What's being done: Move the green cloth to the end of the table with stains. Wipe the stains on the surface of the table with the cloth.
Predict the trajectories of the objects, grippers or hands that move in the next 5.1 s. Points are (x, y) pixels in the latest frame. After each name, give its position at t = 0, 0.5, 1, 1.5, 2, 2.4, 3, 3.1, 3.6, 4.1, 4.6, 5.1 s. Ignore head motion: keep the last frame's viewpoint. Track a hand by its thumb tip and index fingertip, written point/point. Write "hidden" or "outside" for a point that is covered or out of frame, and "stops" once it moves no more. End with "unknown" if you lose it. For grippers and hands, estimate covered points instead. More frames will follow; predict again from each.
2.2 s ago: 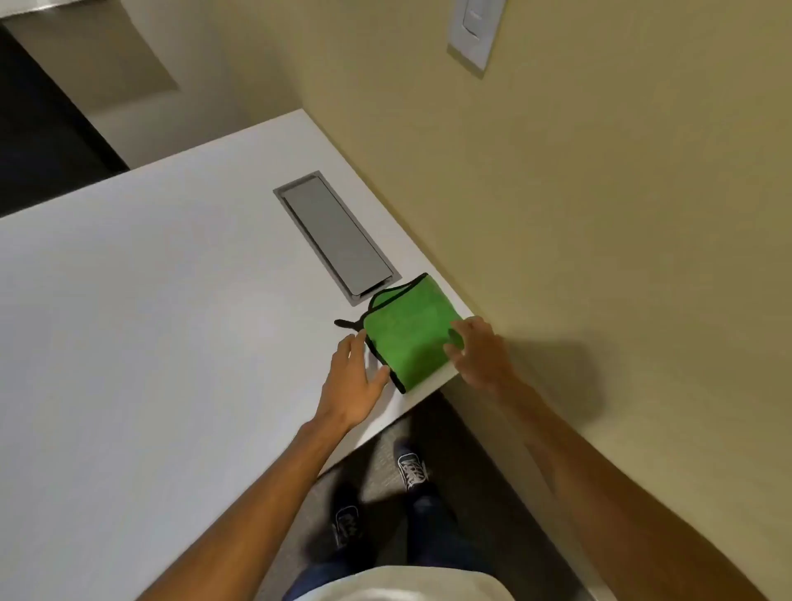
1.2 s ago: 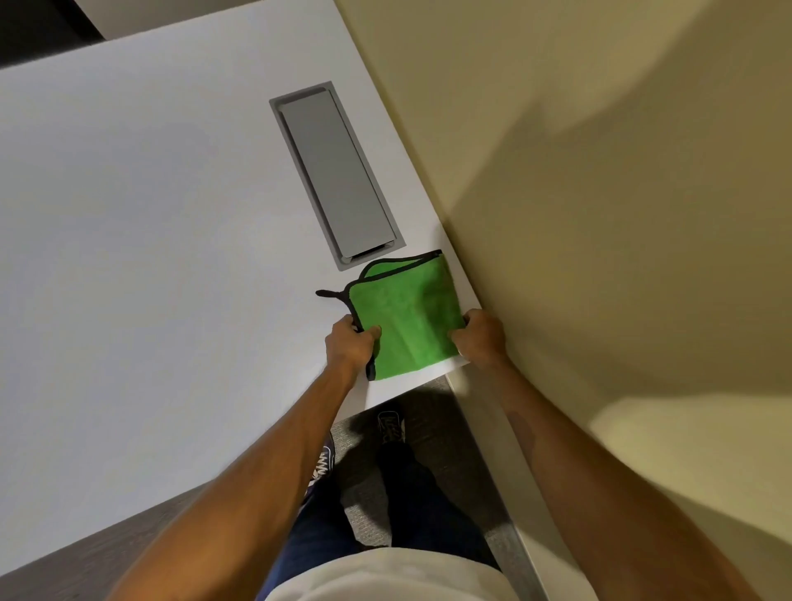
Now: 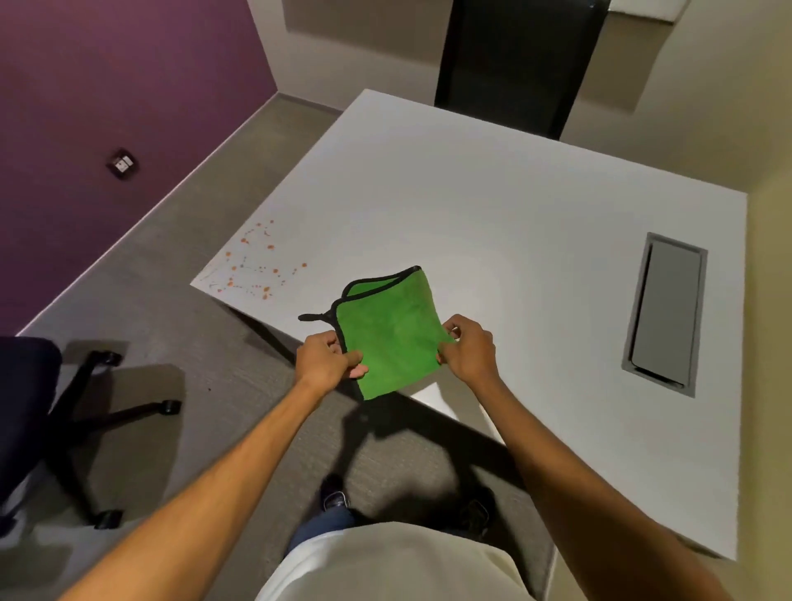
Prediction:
green cloth with black trim: (389, 332) (233, 289) (208, 226) (233, 196) (244, 192) (258, 196) (269, 202) (269, 204) (270, 202) (275, 208) (298, 223) (270, 212)
left hand: (358, 363)/(351, 354) (210, 315)/(194, 291) (191, 243)/(186, 235) (215, 195)/(219, 189) (230, 193)/(242, 192) (251, 190)/(270, 188) (255, 197)/(263, 199) (254, 197)/(258, 197) (306, 189)/(329, 189) stops
right hand: (449, 353)/(442, 342) (278, 292)/(288, 293) (249, 241)/(255, 245) (265, 215)/(271, 223) (254, 215)/(258, 221) (270, 214)/(278, 219) (278, 223)/(286, 227) (277, 226)/(294, 233) (279, 189)/(297, 209) (286, 202)/(299, 212) (304, 215)/(315, 231) (275, 209)/(277, 221)

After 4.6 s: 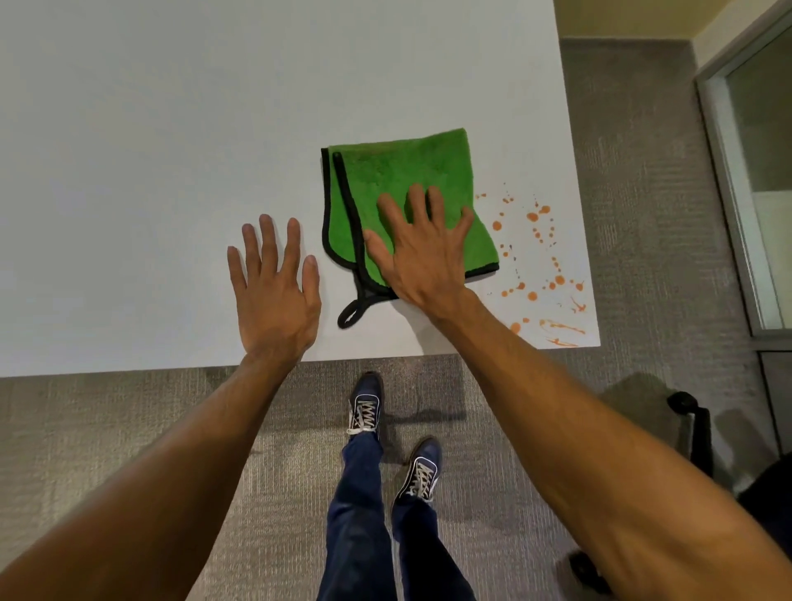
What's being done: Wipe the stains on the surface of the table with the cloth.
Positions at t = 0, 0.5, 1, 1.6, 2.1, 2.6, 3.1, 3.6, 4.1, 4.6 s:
green cloth with black trim: (406, 211) (413, 278) (410, 268) (430, 278) (431, 251) (438, 215) (425, 272) (437, 236) (436, 226) (472, 260)
left hand: (304, 261)/(284, 223) (306, 260)/(285, 221) (313, 250)/(292, 210) (324, 214)/(311, 175) (326, 213)/(313, 174) (325, 214)/(313, 173) (325, 213)/(313, 173) (326, 214)/(313, 174) (342, 213)/(333, 170) (374, 186)/(362, 148)
right hand: (373, 230)/(389, 203) (387, 295)/(406, 280) (379, 270)/(399, 267) (405, 288)/(428, 287) (395, 273)/(396, 229) (424, 222)/(420, 188) (399, 284)/(399, 246) (433, 240)/(431, 214) (422, 225)/(419, 201) (465, 263)/(464, 234)

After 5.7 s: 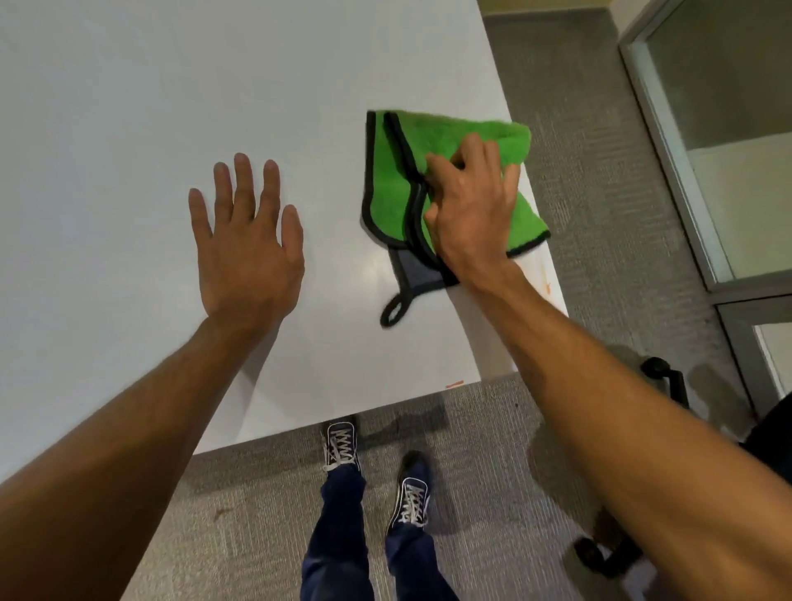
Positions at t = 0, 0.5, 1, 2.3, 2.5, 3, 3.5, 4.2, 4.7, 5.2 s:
green cloth with black trim: (450, 195) (474, 279) (472, 248) (532, 283) (497, 241) (486, 268) (498, 322) (453, 219) (481, 219) (476, 319)
left hand: (287, 211)/(261, 161) (290, 215)/(261, 167) (345, 255)/(304, 203) (383, 300)/(357, 249) (377, 300)/(358, 249) (374, 297)/(357, 246) (377, 300)/(357, 248) (374, 298)/(357, 247) stops
right hand: (453, 198)/(441, 176) (476, 287)/(463, 247) (480, 253)/(465, 226) (525, 268)/(527, 254) (452, 236)/(469, 212) (471, 268)/(461, 237) (470, 324)/(475, 297) (411, 222)/(419, 191) (459, 212)/(455, 190) (444, 334)/(435, 296)

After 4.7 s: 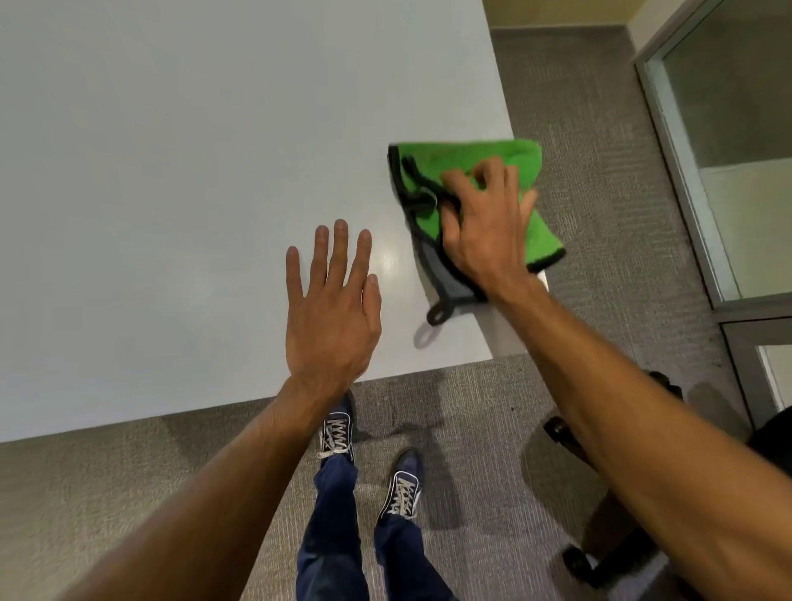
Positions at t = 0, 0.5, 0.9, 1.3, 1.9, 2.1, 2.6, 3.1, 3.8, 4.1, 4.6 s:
green cloth with black trim: (474, 214) (463, 306) (479, 193) (528, 325) (510, 271) (511, 320) (461, 369) (334, 411) (463, 367) (321, 399) (505, 361)
left hand: (368, 278)/(356, 230) (366, 278)/(356, 232) (378, 282)/(356, 233) (381, 283)/(358, 233) (381, 283)/(358, 234) (378, 283)/(357, 234) (422, 311)/(448, 270) (436, 316)/(480, 284) (436, 312)/(477, 283) (436, 313)/(478, 283) (441, 316)/(479, 283)
right hand: (454, 206)/(451, 186) (432, 318)/(426, 282) (459, 180)/(450, 152) (509, 330)/(507, 297) (496, 259)/(491, 234) (494, 310)/(494, 283) (458, 371)/(492, 361) (325, 397)/(378, 414) (478, 354)/(512, 370) (336, 378)/(374, 386) (529, 343)/(564, 361)

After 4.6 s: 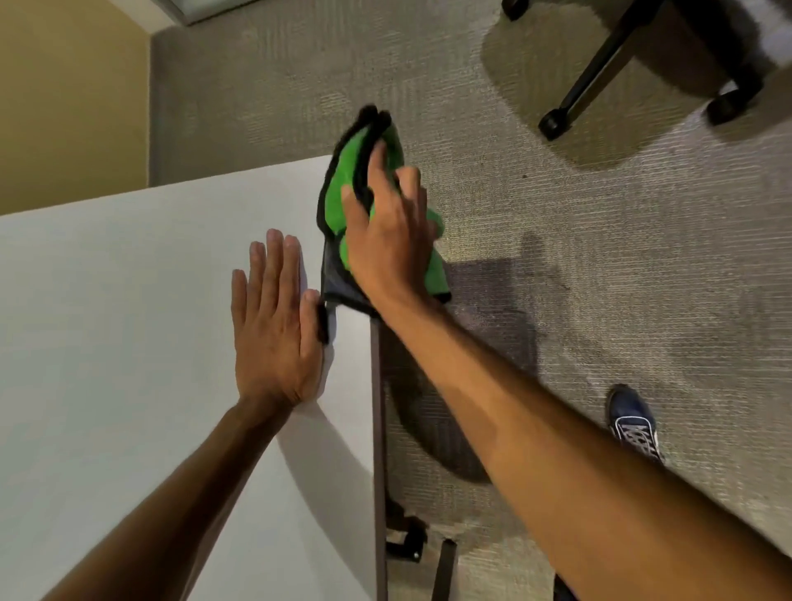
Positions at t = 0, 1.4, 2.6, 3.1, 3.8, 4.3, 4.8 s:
green cloth with black trim: (376, 217) (368, 289) (369, 202) (379, 176) (317, 82) (344, 146) (358, 144)
left hand: (306, 292)/(283, 242) (308, 295)/(286, 241) (303, 290)/(283, 241) (306, 290)/(281, 241) (305, 213)/(251, 231) (289, 196)/(244, 229) (289, 197)/(243, 225)
right hand: (348, 190)/(379, 146) (362, 271)/(383, 227) (348, 176)/(366, 125) (352, 153)/(330, 119) (287, 55)/(272, 62) (310, 139)/(285, 141) (343, 156)/(312, 142)

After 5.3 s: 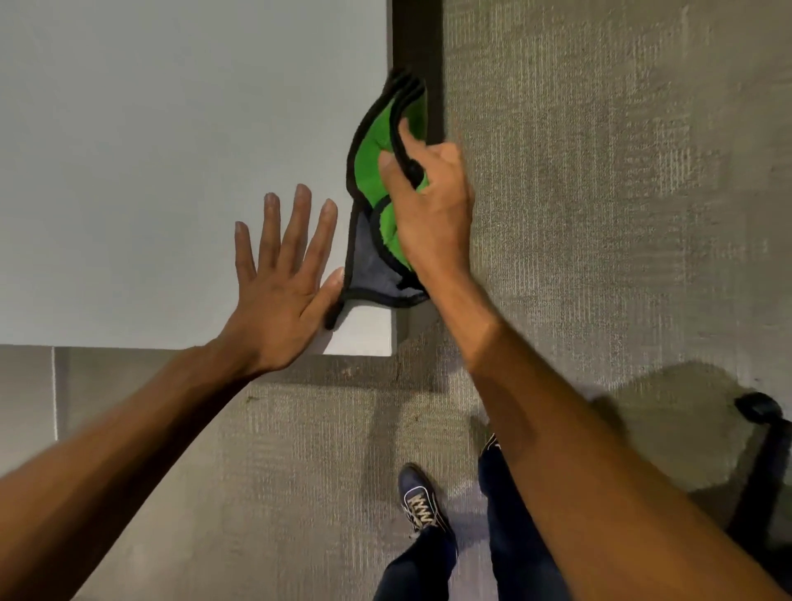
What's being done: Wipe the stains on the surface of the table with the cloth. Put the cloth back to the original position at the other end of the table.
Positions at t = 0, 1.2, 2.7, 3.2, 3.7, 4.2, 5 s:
green cloth with black trim: (389, 192) (388, 343) (413, 329) (358, 273) (265, 316) (272, 273) (319, 263)
left hand: (335, 269)/(324, 206) (323, 260)/(306, 200) (319, 261)/(307, 200) (192, 307)/(164, 246) (166, 294)/(154, 240) (156, 302)/(149, 243) (289, 310)/(292, 249)
right hand: (386, 155)/(405, 125) (388, 322)/(404, 288) (378, 329)/(381, 268) (307, 264)/(317, 217) (238, 359)/(217, 302) (213, 301)/(239, 233) (337, 222)/(373, 208)

